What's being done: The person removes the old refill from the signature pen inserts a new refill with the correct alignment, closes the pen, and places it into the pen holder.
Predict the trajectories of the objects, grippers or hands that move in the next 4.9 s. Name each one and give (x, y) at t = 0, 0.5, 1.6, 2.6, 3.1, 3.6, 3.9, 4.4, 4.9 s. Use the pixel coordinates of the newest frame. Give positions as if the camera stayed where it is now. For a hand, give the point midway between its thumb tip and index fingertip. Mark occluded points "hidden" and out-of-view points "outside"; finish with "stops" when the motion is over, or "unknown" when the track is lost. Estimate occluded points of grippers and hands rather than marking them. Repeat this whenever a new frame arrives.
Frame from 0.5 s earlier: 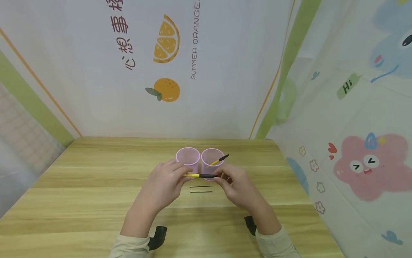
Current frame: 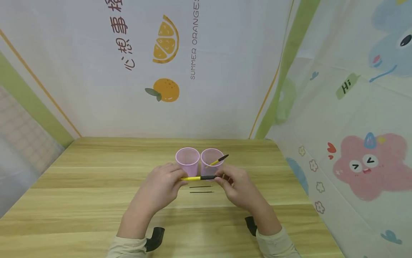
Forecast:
yellow and black pen: (198, 178) (199, 180) (201, 177) (203, 178) (202, 179) (203, 178) (205, 178) (219, 157) (222, 154)
right hand: (212, 181) (213, 182) (215, 182) (212, 180) (212, 182) (213, 181) (214, 180) (228, 160) (226, 155)

